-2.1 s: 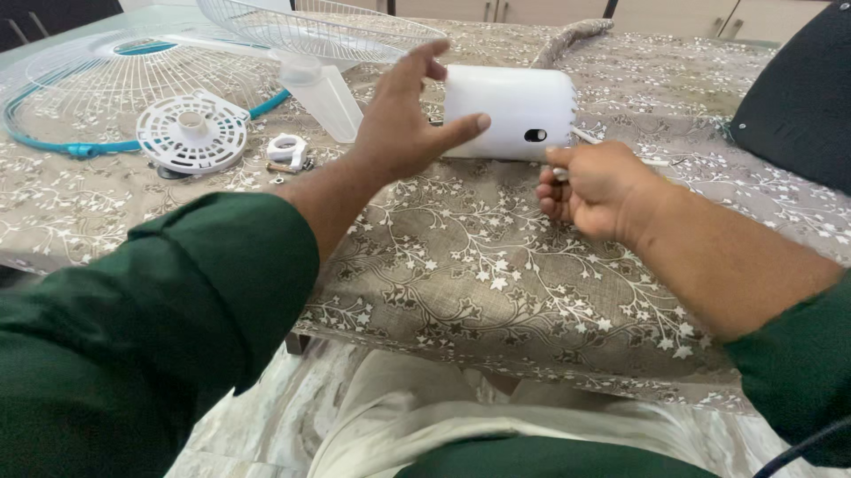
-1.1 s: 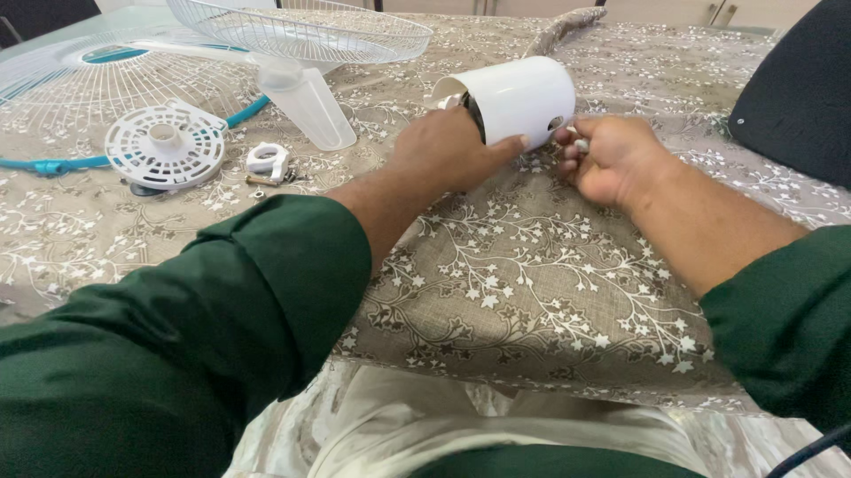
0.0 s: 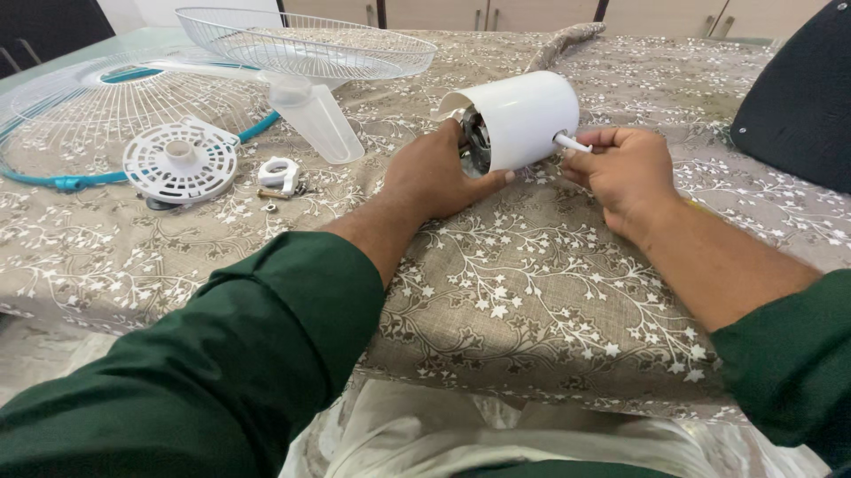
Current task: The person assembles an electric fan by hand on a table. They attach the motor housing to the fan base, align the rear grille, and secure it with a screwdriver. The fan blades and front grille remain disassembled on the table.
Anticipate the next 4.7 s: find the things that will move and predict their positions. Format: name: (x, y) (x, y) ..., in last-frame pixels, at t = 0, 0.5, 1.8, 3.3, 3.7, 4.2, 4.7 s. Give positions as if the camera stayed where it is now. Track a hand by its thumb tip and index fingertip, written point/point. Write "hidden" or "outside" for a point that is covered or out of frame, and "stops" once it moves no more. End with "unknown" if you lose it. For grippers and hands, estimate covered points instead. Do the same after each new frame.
right hand: (565, 152)/(572, 142) (560, 152)/(575, 144) (576, 126)/(571, 145) (570, 132)/(577, 146) (570, 143)/(604, 134) (576, 139)/(600, 132) (566, 148)/(587, 147)

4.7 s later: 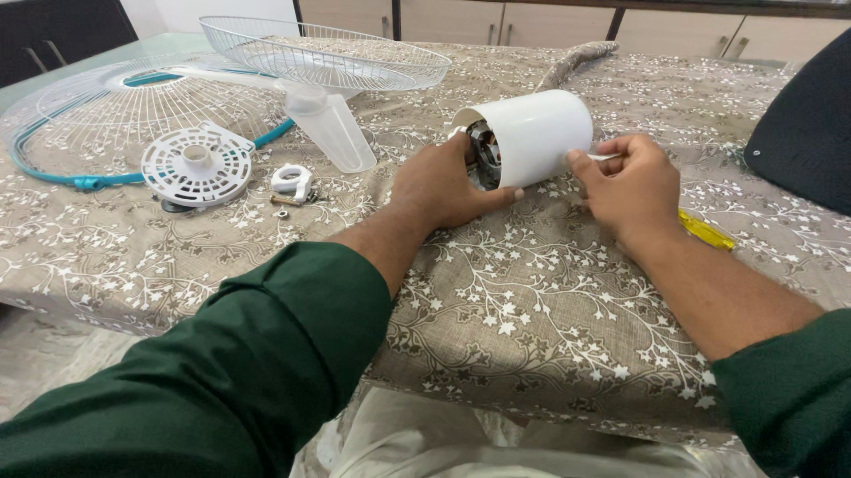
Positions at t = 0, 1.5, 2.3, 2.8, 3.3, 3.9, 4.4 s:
small white oscillation knob: (592, 157) (579, 158) (575, 153) (575, 154) (571, 154) (598, 157) (598, 157)
left hand: (517, 201)/(470, 154) (515, 199)/(468, 159) (514, 199)/(468, 160) (515, 197)/(472, 161) (511, 199)/(461, 162) (479, 150)/(459, 169) (501, 155)/(481, 175)
right hand: (576, 161)/(597, 161) (566, 167)/(574, 146) (579, 144)/(580, 159) (583, 142)/(585, 161) (575, 148)/(593, 150) (525, 192)/(599, 129) (537, 176)/(597, 132)

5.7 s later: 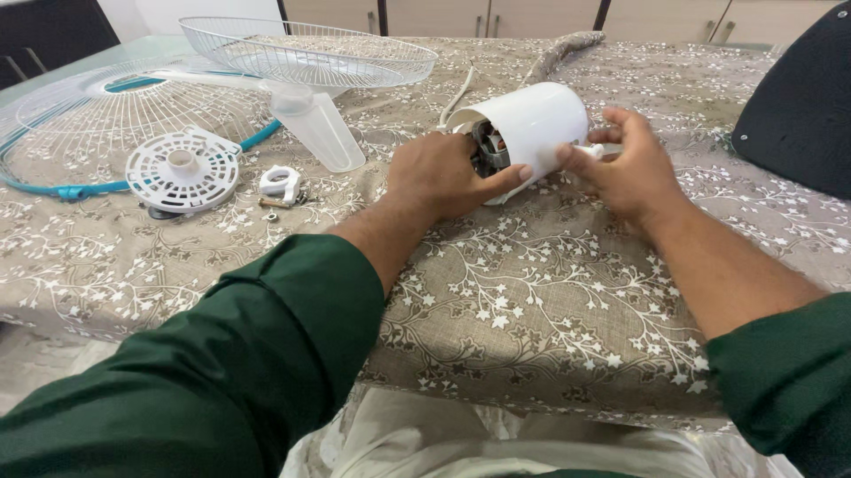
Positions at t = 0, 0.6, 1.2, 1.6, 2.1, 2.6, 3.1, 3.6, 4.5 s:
small white oscillation knob: (588, 151) (581, 148) (587, 142) (579, 146) (577, 150) (575, 149) (575, 149) (577, 151) (567, 149)
left hand: (529, 178)/(470, 171) (523, 174)/(462, 183) (517, 166)/(466, 176) (512, 162)/(462, 186) (513, 162)/(462, 185) (511, 163)/(458, 190) (516, 164)/(459, 184) (516, 168)/(459, 185) (508, 159)/(461, 195)
right hand: (560, 150)/(610, 115) (559, 169)/(600, 121) (572, 141)/(597, 141) (564, 165)/(580, 129) (567, 161)/(579, 137) (572, 158)/(579, 145) (565, 158)/(576, 142) (566, 163)/(579, 150) (568, 152)/(584, 159)

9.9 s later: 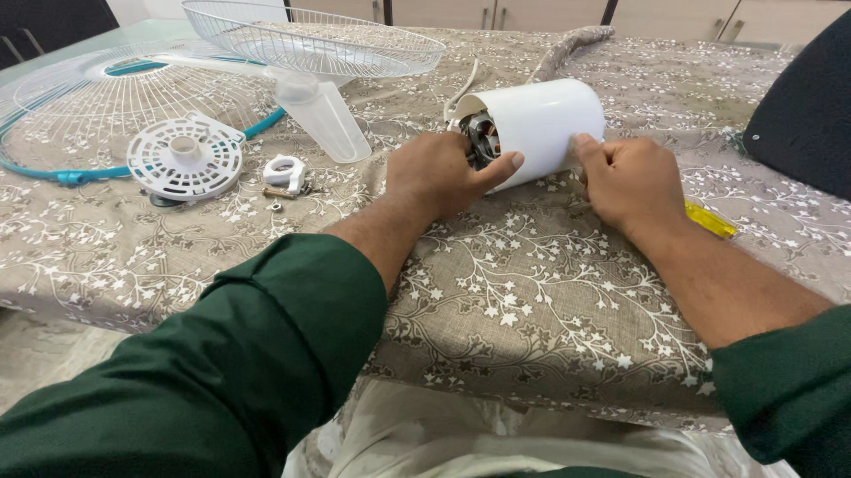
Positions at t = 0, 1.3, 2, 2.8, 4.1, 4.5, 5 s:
small white oscillation knob: hidden (588, 149) (578, 172) stops
round white perforated motor cover: (185, 158) (185, 158) (185, 158) (185, 158) (247, 122) (334, 107) (358, 139)
left hand: (521, 163)/(461, 185) (522, 163)/(458, 184) (503, 179)/(451, 170) (423, 176)/(404, 166) (260, 104)/(217, 81) (360, 91)/(297, 74) (352, 122)/(321, 116)
right hand: (576, 140)/(586, 180) (572, 153)/(596, 162) (640, 84)/(626, 109) (581, 115)/(574, 105) (446, 244)/(452, 241) (537, 142)/(572, 93) (523, 192)/(590, 93)

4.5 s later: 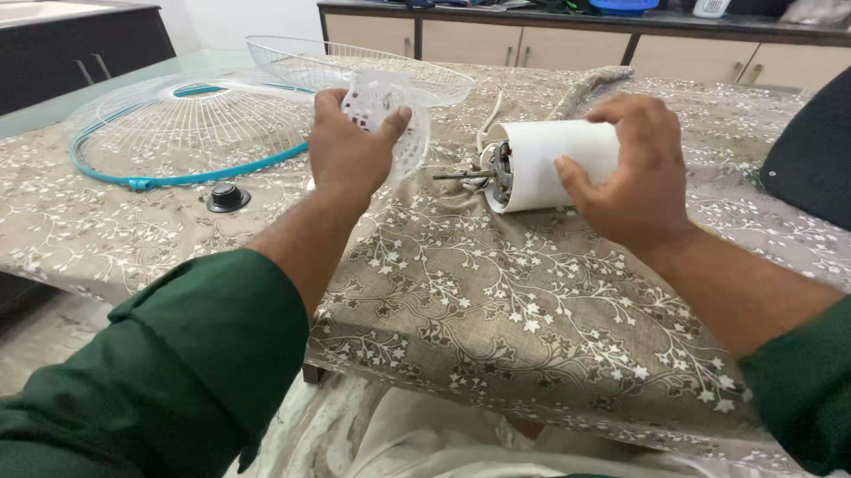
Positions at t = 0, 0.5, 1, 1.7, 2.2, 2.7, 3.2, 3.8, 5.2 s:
white fan motor housing: (561, 165) (555, 163) (556, 163) (561, 166) (548, 127) (572, 139) (569, 144) (568, 148) (564, 130)
round white perforated motor cover: (386, 126) (401, 155) (413, 194) (413, 194) (413, 194) (413, 194) (391, 186) (453, 141) (544, 187)
left hand: (407, 114)/(353, 97) (396, 141)/(369, 134) (396, 160)/(364, 119) (502, 134)/(493, 184) (539, 108)/(540, 136) (581, 159)/(569, 176) (500, 180)/(474, 151) (457, 110)/(451, 126) (514, 161)/(504, 190)
right hand: (565, 163)/(598, 120) (549, 209)/(616, 121) (559, 188)/(632, 120) (567, 193)/(628, 141) (592, 169)/(646, 146) (598, 176)/(620, 148) (588, 187)/(610, 201) (587, 187)/(606, 192) (592, 175)/(600, 173)

